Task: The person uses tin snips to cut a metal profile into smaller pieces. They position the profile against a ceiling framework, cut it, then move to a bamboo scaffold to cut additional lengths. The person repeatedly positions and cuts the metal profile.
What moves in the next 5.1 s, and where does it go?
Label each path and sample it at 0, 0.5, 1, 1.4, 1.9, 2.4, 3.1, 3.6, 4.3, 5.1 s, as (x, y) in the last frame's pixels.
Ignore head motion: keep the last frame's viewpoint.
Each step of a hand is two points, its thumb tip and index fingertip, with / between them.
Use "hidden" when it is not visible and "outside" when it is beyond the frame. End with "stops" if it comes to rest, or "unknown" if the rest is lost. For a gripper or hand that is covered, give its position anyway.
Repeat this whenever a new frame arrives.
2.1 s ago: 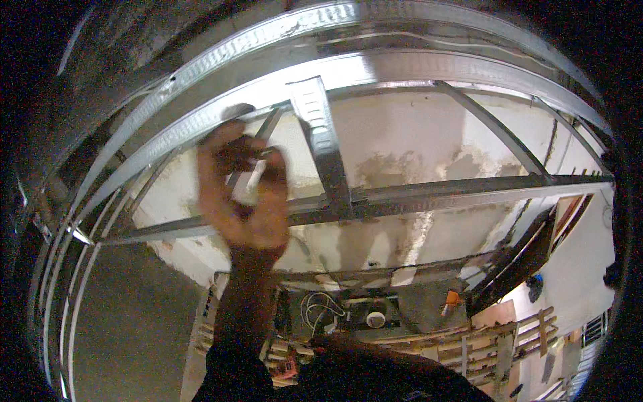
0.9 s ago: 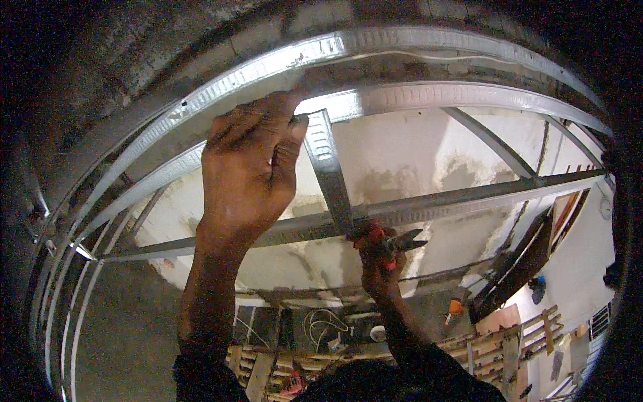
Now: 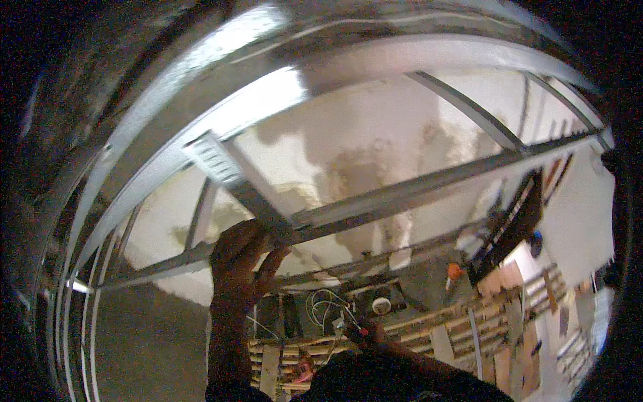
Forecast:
red-handled tin snips: (359, 327) (368, 323) (400, 332) (428, 347) (490, 358) (479, 383) (480, 368) (482, 368) (500, 345) (528, 353)
short silver metal profile: hidden (522, 303) (522, 303) (522, 303) (522, 303) (522, 303) (522, 303) (517, 301) (557, 319) (537, 368)
left hand: (281, 253)/(267, 236) (276, 240)/(251, 227) (349, 335)/(348, 314) (337, 339)/(336, 328) (431, 311)/(426, 303) (494, 291)/(488, 289) (522, 312)/(521, 310) (516, 310)/(516, 309) (561, 329)/(556, 328) (543, 365)/(535, 364)
right hand: (355, 326)/(349, 329) (360, 329)/(365, 327) (389, 338)/(391, 339) (419, 348)/(419, 351) (485, 350)/(483, 353) (481, 371)/(478, 374) (482, 362)/(481, 358) (482, 363)/(486, 358) (505, 339)/(500, 339) (540, 343)/(530, 348)

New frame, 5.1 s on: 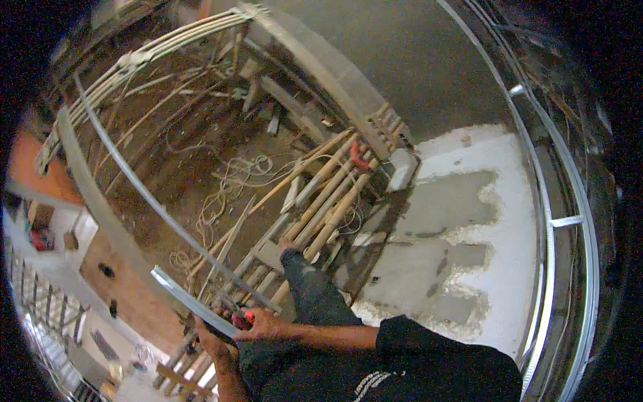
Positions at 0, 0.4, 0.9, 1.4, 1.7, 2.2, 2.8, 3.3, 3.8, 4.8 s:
red-handled tin snips: (241, 317) (291, 279) (403, 244) (402, 242) (404, 171) (404, 210) (405, 199) hidden hidden (443, 64)
short silver metal profile: (197, 308) (247, 266) (219, 282) (241, 247) (263, 237) (294, 158) (324, 120) (338, 101) (347, 82) (375, 31)
left hand: (193, 317)/(205, 310) (236, 264)/(251, 272) (225, 275)/(225, 282) (246, 245)/(237, 238) (264, 222)/(263, 229) (302, 167)/(299, 162) (325, 120)/(323, 127) (343, 101)/(331, 101) (352, 84)/(342, 78) (374, 28)/(369, 30)
right hand: (236, 338)/(239, 323) (284, 289)/(285, 289) (394, 243)/(392, 250) (395, 240)/(393, 248) (400, 169)/(397, 174) (398, 204)/(396, 209) (396, 185)/(394, 189) (400, 169)/(398, 172) (408, 172)/(405, 175) (439, 62)/(438, 65)

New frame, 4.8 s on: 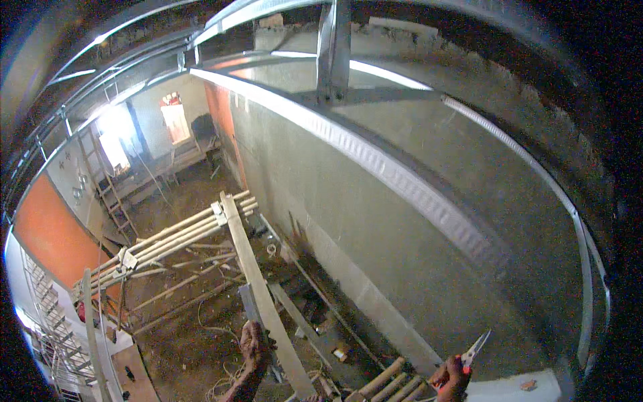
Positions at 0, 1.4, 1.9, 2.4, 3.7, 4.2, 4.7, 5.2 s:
red-handled tin snips: (466, 361) (365, 388) (343, 401) (360, 346) outside stops
short silver metal profile: (258, 330) (276, 339) (263, 352) (307, 396) (258, 382) (257, 378) (262, 377) (265, 376)
left hand: (253, 325)/(257, 320) (257, 322)/(276, 326) (248, 347)/(269, 350) (298, 400)/outside (237, 383)/(267, 377) (241, 380)/(269, 375) (244, 380)/(273, 374) (268, 379)/(273, 376)
right hand: (453, 361)/(448, 372) (354, 401)/(357, 398) outside (336, 369)/(339, 359) outside outside outside outside

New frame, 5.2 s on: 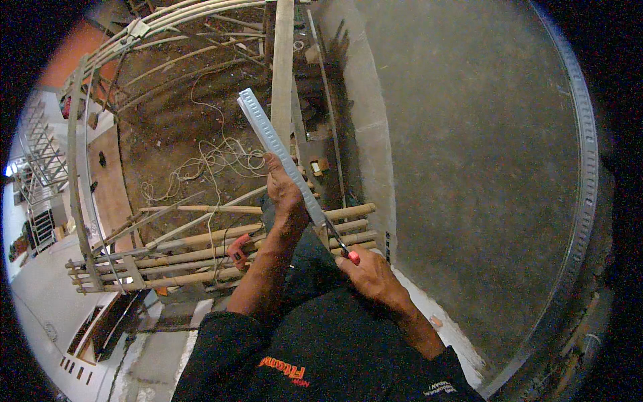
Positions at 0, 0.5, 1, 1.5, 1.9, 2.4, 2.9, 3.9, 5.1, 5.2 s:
short silver metal profile: (283, 156) (279, 155) (278, 156) (287, 152) (286, 152) (279, 151) (279, 142) (280, 156) stops
left hand: (288, 160)/(291, 159) (274, 161)/(290, 161) (259, 150)/(287, 156) (273, 142)/(295, 159) (279, 145)/(295, 160) (278, 149)/(293, 162) (284, 151)/(294, 159) (279, 143)/(287, 155) (284, 140)/(288, 152) (285, 140)/(289, 153)

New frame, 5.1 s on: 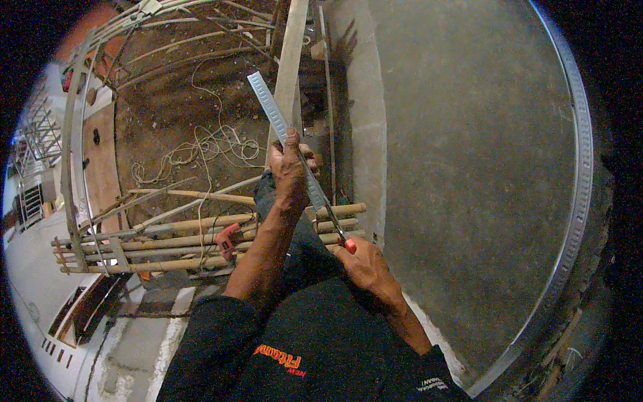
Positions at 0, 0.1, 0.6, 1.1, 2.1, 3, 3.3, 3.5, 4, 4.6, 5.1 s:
short silver metal profile: (288, 140) (288, 140) (291, 140) (294, 138) (283, 142) (287, 142) (288, 141) (288, 139) (290, 141) (307, 126) (260, 116)
left hand: (294, 128)/(294, 141) (294, 129)/(295, 143) (296, 129)/(298, 143) (301, 128)/(301, 141) (274, 126)/(284, 141) (284, 129)/(293, 145) (286, 128)/(294, 144) (285, 127)/(295, 143) (289, 128)/(296, 144) (316, 129)/(307, 134) (243, 99)/(262, 106)

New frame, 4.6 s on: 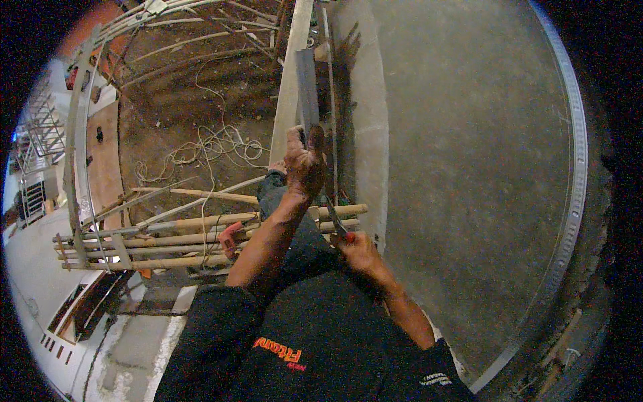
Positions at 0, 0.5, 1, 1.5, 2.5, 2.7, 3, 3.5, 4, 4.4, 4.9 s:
red-handled tin snips: (342, 230) (355, 234) (352, 226) (350, 229) (345, 208) (369, 208) (369, 218) (356, 214) (345, 230) (351, 232) (356, 248)
short silver metal profile: (312, 126) (267, 115) (286, 137) (304, 145) (335, 166) (316, 161) (305, 166) (308, 165) (310, 164) (318, 166) (271, 158)
left hand: (321, 129)/(312, 133) (250, 98)/(268, 106) (268, 121)/(295, 123) (289, 132)/(309, 135) (326, 149)/(337, 167) (304, 142)/(322, 153) (288, 143)/(314, 150) (292, 148)/(314, 146) (298, 147)/(318, 149) (312, 149)/(333, 153) (238, 137)/(280, 135)
right hand: (333, 238)/(333, 245) (346, 241)/(352, 242) (347, 232)/(352, 223) (341, 227)/(349, 214) (334, 221)/(341, 206) (346, 214)/(356, 203) (342, 218)/(354, 209) (327, 218)/(342, 209) (333, 220)/(340, 211) (336, 227)/(341, 216) (349, 257)/(351, 244)

